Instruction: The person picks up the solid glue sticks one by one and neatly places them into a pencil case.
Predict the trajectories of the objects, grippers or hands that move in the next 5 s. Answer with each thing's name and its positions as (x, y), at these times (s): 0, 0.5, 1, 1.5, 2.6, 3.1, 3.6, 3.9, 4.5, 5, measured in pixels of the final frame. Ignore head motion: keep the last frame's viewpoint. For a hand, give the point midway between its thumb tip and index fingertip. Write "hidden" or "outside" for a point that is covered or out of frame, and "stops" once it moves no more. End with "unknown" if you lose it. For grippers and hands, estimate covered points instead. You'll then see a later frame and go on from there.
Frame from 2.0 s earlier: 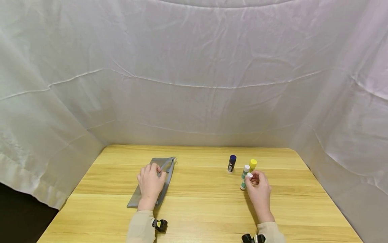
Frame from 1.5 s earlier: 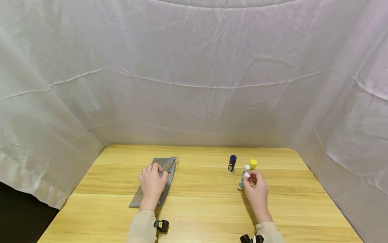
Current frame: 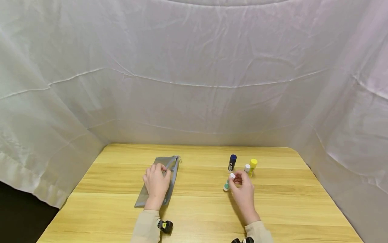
green glue stick with white cap: (229, 183) (221, 184) (213, 185) (207, 182) (193, 179) (188, 178) (183, 178) (180, 178) (177, 178) (176, 179)
right hand: (233, 176) (225, 177) (217, 178) (211, 175) (198, 172) (193, 172) (189, 171) (186, 170) (182, 170) (182, 170)

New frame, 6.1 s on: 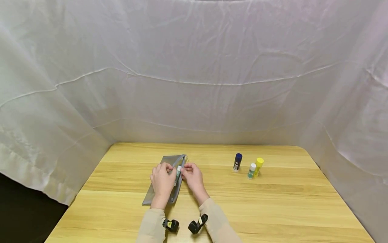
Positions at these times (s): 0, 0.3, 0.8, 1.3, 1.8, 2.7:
right hand: (184, 168) (185, 167) (188, 167) (194, 167) (201, 167) (214, 166)

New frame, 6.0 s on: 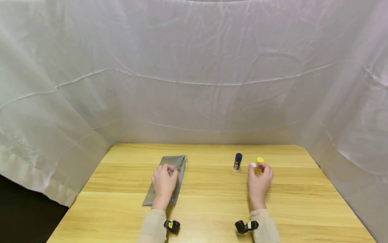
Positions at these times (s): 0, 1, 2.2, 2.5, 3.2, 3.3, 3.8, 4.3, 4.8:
green glue stick with white cap: (252, 169) (252, 170) (251, 171) (251, 171) (250, 170) (250, 170) (246, 169) (242, 169) (236, 169)
right hand: (255, 164) (254, 168) (254, 168) (255, 168) (254, 167) (253, 167) (249, 166) (244, 166) (238, 166)

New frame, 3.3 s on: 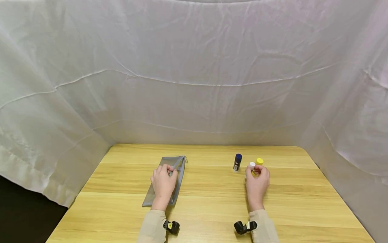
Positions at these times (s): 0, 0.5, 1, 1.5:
green glue stick with white cap: (250, 171) (246, 170) (242, 169) (236, 170)
right hand: (252, 167) (248, 166) (244, 166) (238, 166)

